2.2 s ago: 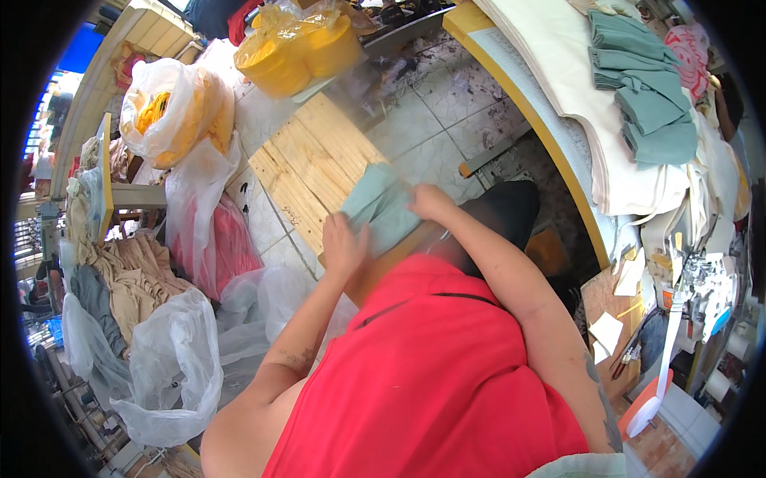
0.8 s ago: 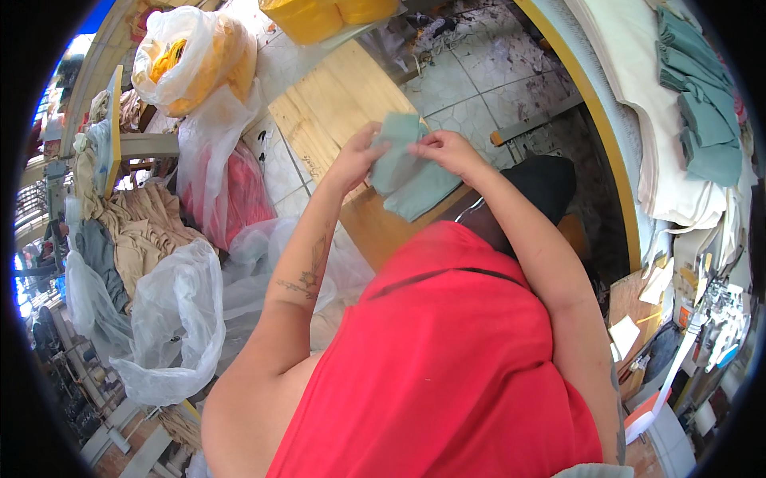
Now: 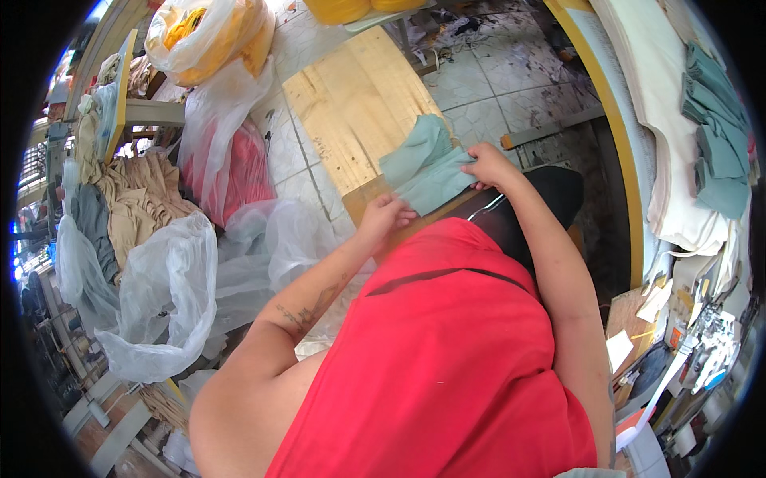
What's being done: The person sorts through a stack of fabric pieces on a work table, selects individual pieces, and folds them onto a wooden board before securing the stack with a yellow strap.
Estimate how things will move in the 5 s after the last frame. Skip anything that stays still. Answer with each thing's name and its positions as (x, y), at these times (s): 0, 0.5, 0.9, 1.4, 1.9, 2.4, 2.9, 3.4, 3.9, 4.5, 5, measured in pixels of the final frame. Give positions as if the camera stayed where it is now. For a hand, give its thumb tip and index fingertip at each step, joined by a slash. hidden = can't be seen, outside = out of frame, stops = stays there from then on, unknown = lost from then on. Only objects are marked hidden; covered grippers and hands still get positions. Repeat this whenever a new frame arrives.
folded green fabric stack: (415, 148) (430, 136) (401, 130) (403, 135) (400, 134) (402, 121) (410, 116) (410, 148) (419, 147) (425, 163) (425, 163)
bunch of green fabric pieces: (723, 195) (723, 195) (723, 195) (723, 195) (723, 195) (723, 195) (723, 195) (723, 195) (723, 195) (723, 195) (715, 176)
left hand: (402, 199)/(403, 200) (432, 159)/(419, 140) (399, 133)/(405, 129) (399, 128)/(369, 128) (385, 121)/(388, 117) (420, 124)/(378, 119) (416, 108)/(403, 95) (390, 162)/(379, 155) (418, 168)/(405, 148) (487, 125)/(487, 100) (713, 180)/(724, 164)
right hand: (460, 168)/(463, 162) (469, 180)/(472, 170) (467, 183)/(470, 171) (468, 168)/(457, 162) (412, 160)/(409, 157) (407, 156)/(420, 152) (400, 149)/(415, 130) (425, 139)/(430, 130) (422, 139)/(429, 128) (681, 182)/(670, 181) (731, 182)/(730, 177)

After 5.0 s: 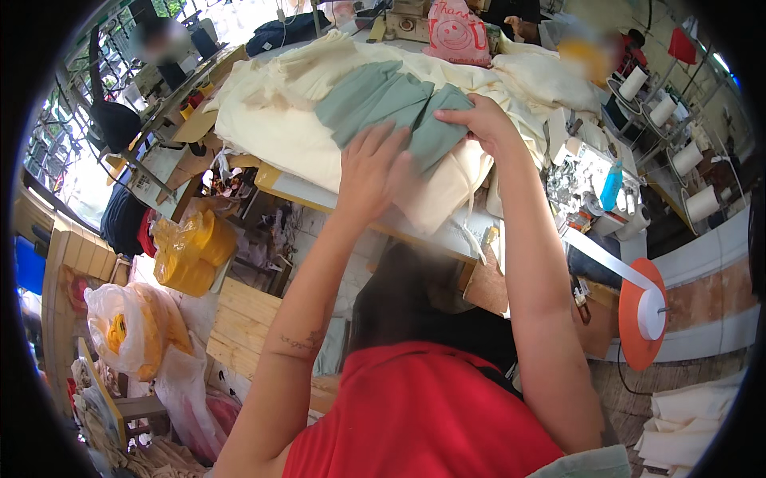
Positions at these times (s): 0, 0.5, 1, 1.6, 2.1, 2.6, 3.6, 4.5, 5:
folded green fabric stack: (329, 344) (329, 344) (329, 344) (329, 344) (329, 344) (329, 344) (329, 344) (329, 344) (277, 344)
bunch of green fabric pieces: (439, 127) (447, 130) (456, 132) (405, 241) (358, 297) (353, 248) (317, 307) (335, 349) (333, 348)
left hand: (404, 155)/(404, 130) (418, 163)/(412, 133) (414, 163)/(407, 134) (404, 264)/(412, 229) (349, 303)/(363, 282) (356, 286)/(348, 248) (302, 328)/(286, 301) (325, 372)/(324, 365) (296, 357)/(289, 357)
right hand: (437, 116)/(453, 102) (450, 111)/(459, 101) (460, 115)/(477, 100) (393, 216)/(409, 174) (364, 293)/(351, 252) (348, 233)/(351, 203) (323, 304)/(317, 282) (336, 331)/(339, 315) (308, 317)/(310, 302)

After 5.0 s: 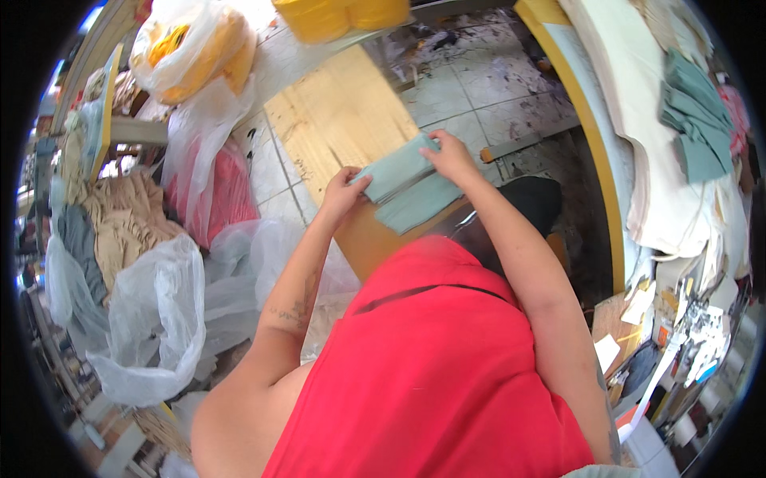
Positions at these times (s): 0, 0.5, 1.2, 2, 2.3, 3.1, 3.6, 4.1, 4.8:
folded green fabric stack: (396, 167) (415, 162) (399, 163) stops
small bunch of green fabric pieces: (705, 155) (705, 155) (717, 172) (523, 181) (424, 196) (402, 171) (418, 203) (417, 203) (413, 197)
left hand: (369, 179)/(357, 169) (403, 183)/(390, 144) (703, 162)/(708, 139) (525, 198)/(520, 168) (401, 210)/(398, 194) (377, 195)/(373, 197) (397, 226)/(390, 220) (391, 233)/(387, 220) (379, 224)/(378, 214)
right hand: (420, 151)/(431, 138) (603, 150)/(602, 146) (716, 171)/(715, 158) (522, 196)/(531, 169) (443, 195)/(443, 179) (430, 164)/(434, 143) (449, 193)/(450, 177) (452, 196)/(446, 181) (445, 184)/(442, 165)

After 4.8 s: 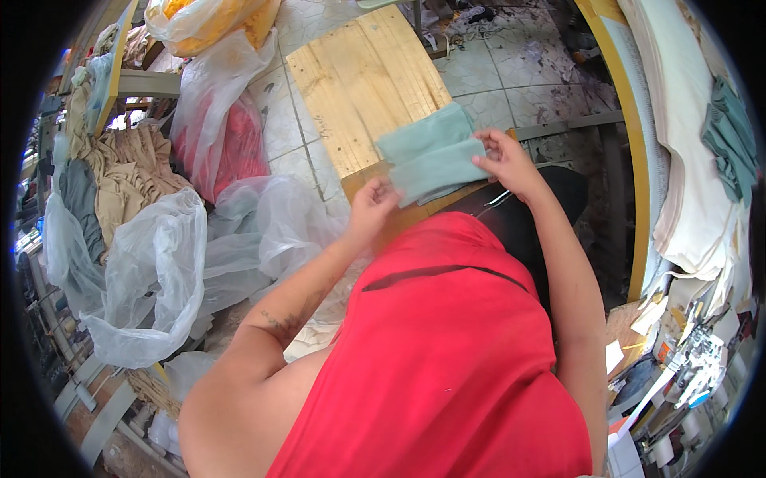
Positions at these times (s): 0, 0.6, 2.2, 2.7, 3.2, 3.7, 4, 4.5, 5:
small bunch of green fabric pieces: (438, 168) (431, 145) (489, 171) (490, 169) (457, 172) (444, 175) (443, 175) (441, 177) (431, 147)
left hand: (398, 192)/(398, 181) (391, 168)/(388, 157) (392, 192)/(388, 187) (401, 180)/(396, 176) (429, 190)/(430, 169) (408, 188)/(407, 174) (413, 193)/(408, 173) (402, 196)/(402, 187) (392, 165)/(389, 152)
right hand: (474, 159)/(472, 139) (468, 139)/(468, 121) (519, 159)/(504, 141) (522, 154)/(505, 137) (487, 152)/(474, 137) (470, 160)/(469, 146) (471, 163)/(470, 150) (472, 168)/(467, 152) (468, 137)/(464, 121)

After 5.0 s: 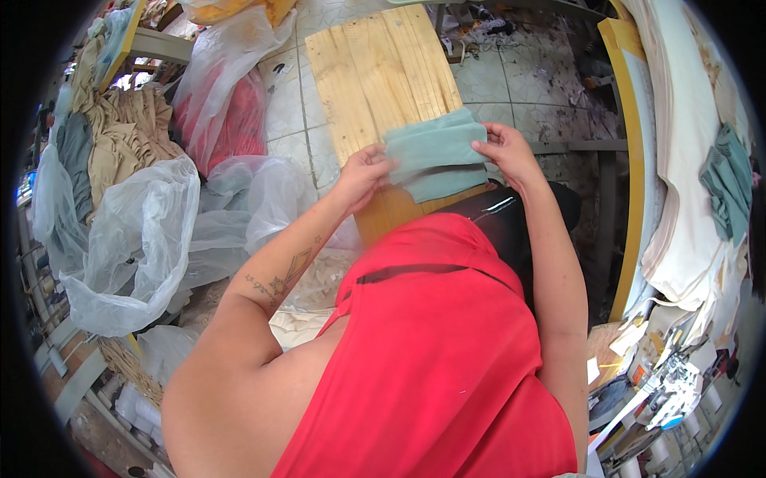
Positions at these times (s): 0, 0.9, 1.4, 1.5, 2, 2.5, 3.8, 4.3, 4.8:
folded green fabric stack: (431, 127) (431, 127) (431, 127) (431, 127) (447, 134) (430, 119) (451, 171) (445, 174) (445, 175)
small bunch of green fabric pieces: (436, 148) (463, 159) (524, 92) (530, 111) (547, 175) (555, 188) (562, 174) (554, 162) (429, 128)
left hand: (394, 161)/(393, 148) (384, 156)/(408, 152) (452, 60)/(455, 39) (453, 75)/(457, 60) (433, 156)/(422, 123) (435, 120)/(431, 119) (449, 186)/(445, 158) (457, 155)/(445, 149) (415, 134)/(411, 117)
right hand: (473, 143)/(471, 128) (504, 186)/(516, 183) (554, 134)/(561, 106) (564, 132)/(569, 108) (564, 170)/(566, 162) (571, 188)/(573, 178) (583, 172)/(584, 160) (574, 160)/(576, 148) (462, 119)/(465, 110)

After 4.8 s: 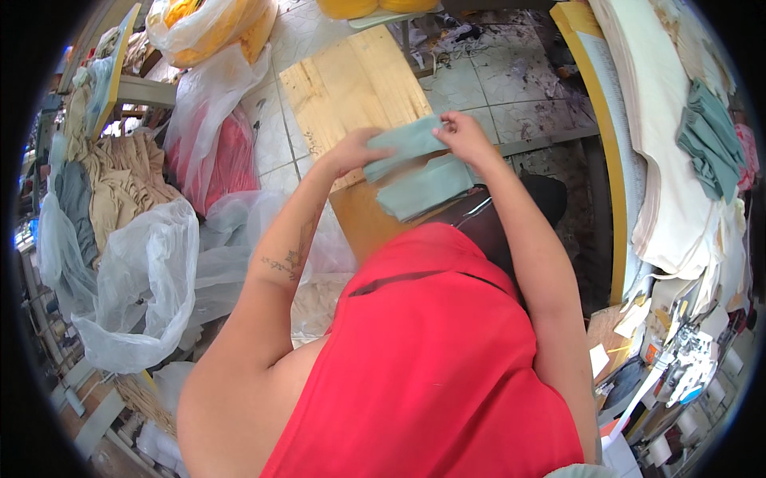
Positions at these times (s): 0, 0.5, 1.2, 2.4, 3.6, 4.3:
small bunch of green fabric pieces: (405, 146) (415, 160) (444, 169) (444, 169) hidden hidden
creased green fabric bundle: (707, 114) (707, 114) (707, 114) (726, 123) (429, 112) (411, 153)
crumpled green fabric bundle: (712, 158) (712, 158) (712, 158) (735, 188) (706, 159) (707, 160)
left hand: (393, 154)/(389, 137) (397, 154)/(399, 156) (580, 92)/(575, 78) unknown
right hand: (436, 132)/(438, 122) (517, 154)/(519, 144) (712, 223)/(714, 217) (743, 189)/(744, 180) (725, 177)/(726, 170) (726, 176)/(726, 170)

